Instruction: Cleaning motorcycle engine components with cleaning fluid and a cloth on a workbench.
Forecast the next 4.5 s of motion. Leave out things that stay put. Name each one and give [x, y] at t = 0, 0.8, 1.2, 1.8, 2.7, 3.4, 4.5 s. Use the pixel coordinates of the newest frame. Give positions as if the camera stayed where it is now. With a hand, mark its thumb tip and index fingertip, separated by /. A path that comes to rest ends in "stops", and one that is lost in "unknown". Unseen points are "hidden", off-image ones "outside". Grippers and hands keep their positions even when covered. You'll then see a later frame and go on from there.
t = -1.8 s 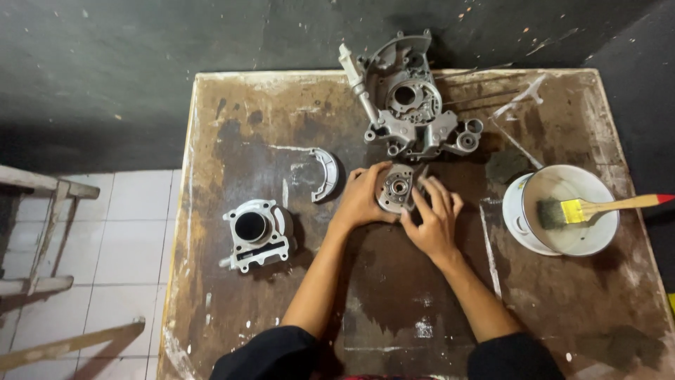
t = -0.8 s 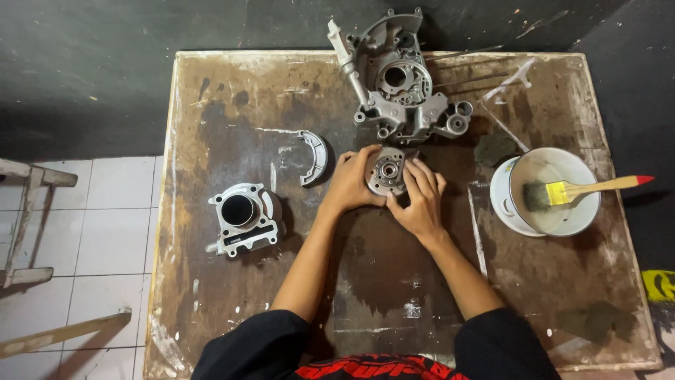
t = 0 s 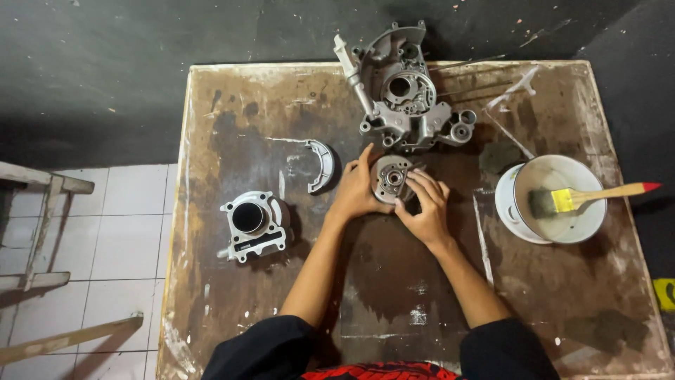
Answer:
left hand: [393, 210]/[370, 143] [396, 211]/[379, 147] [393, 213]/[383, 148] [395, 214]/[382, 149] [395, 212]/[381, 147] [394, 212]/[382, 149] [396, 209]/[384, 152]

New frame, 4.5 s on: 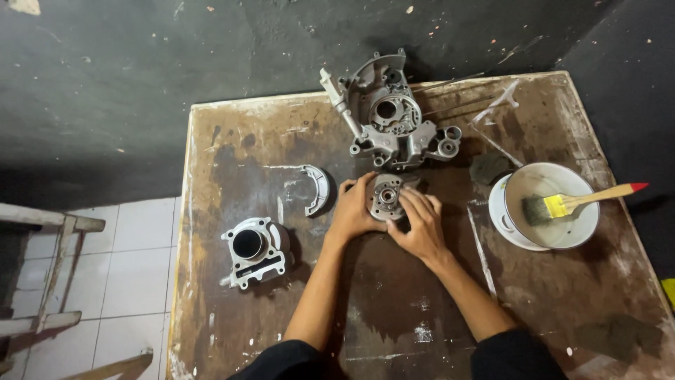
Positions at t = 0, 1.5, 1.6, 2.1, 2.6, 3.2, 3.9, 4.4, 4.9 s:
small dark gray cloth: [409, 185] [408, 184] [409, 183] [406, 183] [400, 215] [411, 190] [410, 194] [410, 191] [412, 184]

